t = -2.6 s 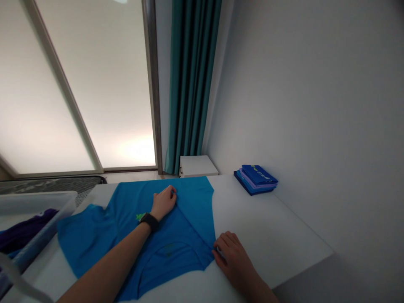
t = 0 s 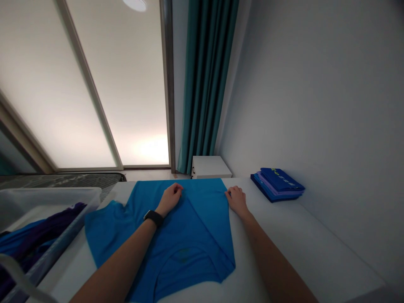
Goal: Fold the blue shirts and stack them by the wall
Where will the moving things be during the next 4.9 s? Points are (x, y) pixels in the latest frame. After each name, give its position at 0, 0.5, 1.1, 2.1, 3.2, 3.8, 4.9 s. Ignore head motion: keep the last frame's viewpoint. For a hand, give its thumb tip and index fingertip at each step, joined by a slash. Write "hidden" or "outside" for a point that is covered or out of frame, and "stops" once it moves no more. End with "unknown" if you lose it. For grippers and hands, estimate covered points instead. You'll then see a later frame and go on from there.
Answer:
left hand: (181, 189)/(183, 191) (182, 191)/(185, 192) (183, 191)/(185, 192) (182, 189)/(185, 190) (205, 210)/(205, 196) (215, 217)/(216, 204) (219, 198)/(219, 188)
right hand: (227, 192)/(227, 195) (229, 192)/(229, 195) (227, 196)/(223, 194) (207, 238)/(210, 216) (215, 251)/(210, 224) (217, 265)/(210, 233) (228, 222)/(221, 211)

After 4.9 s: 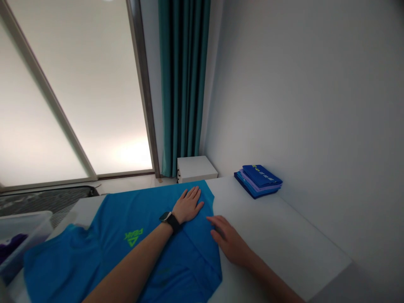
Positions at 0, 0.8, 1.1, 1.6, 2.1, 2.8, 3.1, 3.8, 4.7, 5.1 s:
left hand: (203, 203)/(202, 191) (205, 207)/(203, 192) (203, 204)/(201, 191) (201, 202)/(201, 192) (204, 204)/(206, 193) (203, 204)/(203, 192) (202, 212)/(202, 198) (182, 221)/(184, 203) (156, 255)/(163, 227) (149, 256)/(159, 242)
right hand: (212, 228)/(205, 217) (210, 195)/(213, 197) (212, 195)/(212, 195) (198, 214)/(204, 200) (200, 223)/(205, 205) unknown

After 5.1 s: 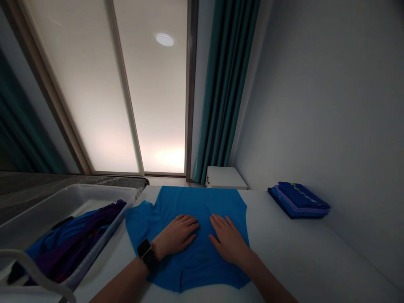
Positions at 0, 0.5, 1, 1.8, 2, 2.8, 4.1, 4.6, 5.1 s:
left hand: (196, 235)/(202, 228) (185, 223)/(191, 219) (136, 213)/(139, 208) (159, 204)/(156, 205) (171, 208)/(170, 206) (158, 208)/(166, 200) (154, 209)/(159, 206) stops
right hand: (210, 234)/(209, 218) (200, 232)/(195, 227) (199, 233)/(194, 229) (199, 234)/(194, 230) (199, 233)/(193, 229) (189, 234)/(185, 224) (188, 200)/(187, 192) (186, 197)/(184, 188) (178, 251)/(172, 248)

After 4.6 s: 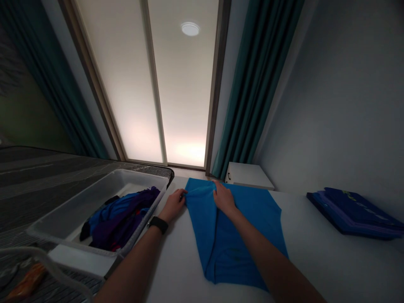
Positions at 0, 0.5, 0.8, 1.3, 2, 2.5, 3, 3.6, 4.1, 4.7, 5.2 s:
left hand: (183, 198)/(188, 195) (183, 198)/(188, 194) (184, 196)/(187, 194) (183, 196)/(187, 193) (186, 194)/(189, 192) (205, 204)/(203, 205) (203, 249)/(205, 251) (199, 250)/(197, 248) (194, 251)/(196, 251) (197, 219)/(198, 220) (186, 193)/(188, 192)
right hand: (215, 191)/(212, 181) (211, 243)/(204, 239) (213, 245)/(207, 244) (218, 190)/(216, 190) (225, 193)/(222, 188) (227, 197)/(222, 193) (230, 194)/(225, 190) (234, 195)/(232, 197) (227, 199)/(226, 199) (237, 197)/(234, 197) (231, 194)/(228, 195)

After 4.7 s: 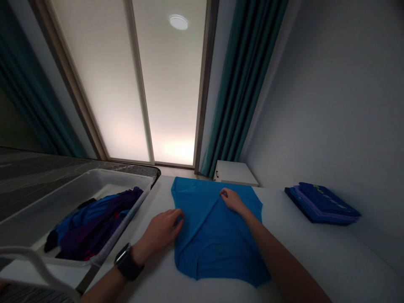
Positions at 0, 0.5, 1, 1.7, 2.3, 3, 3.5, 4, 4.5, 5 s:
left hand: (182, 219)/(183, 219) (172, 192)/(174, 191) (173, 193)/(175, 193) (174, 192)/(173, 193) (172, 192)/(172, 194) (184, 200)/(186, 191) (193, 245)/(202, 223) (178, 256)/(179, 258) (175, 260)/(179, 261) (178, 257)/(178, 261)
right hand: (223, 194)/(220, 194) (217, 192)/(215, 193) (194, 187)/(192, 186) (192, 184)/(190, 181) (199, 190)/(196, 182) (233, 211)/(227, 203) (221, 228)/(217, 214) (203, 251)/(192, 239) (201, 256)/(192, 244) (210, 242)/(201, 231)

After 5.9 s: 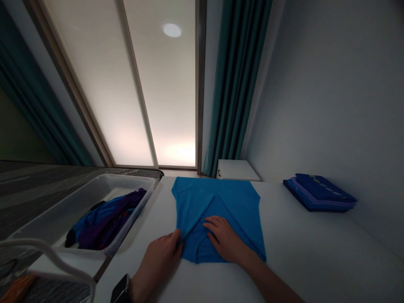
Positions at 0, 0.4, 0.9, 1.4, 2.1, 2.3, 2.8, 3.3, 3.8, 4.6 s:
left hand: (178, 243)/(180, 244) (173, 245)/(177, 244) (174, 247)/(178, 246) (174, 251)/(177, 251) (174, 252)/(176, 253) (174, 252)/(175, 254) (175, 227)/(177, 231) (176, 191)/(177, 190) (175, 191)/(175, 193) (175, 190)/(174, 192)
right hand: (209, 233)/(201, 226) (204, 239)/(200, 222) (200, 267)/(190, 241) (201, 250)/(192, 236) (211, 195)/(211, 196) (210, 190)/(208, 189) (211, 195)/(208, 193) (216, 189)/(212, 190) (213, 195)/(214, 197) (223, 190)/(220, 191)

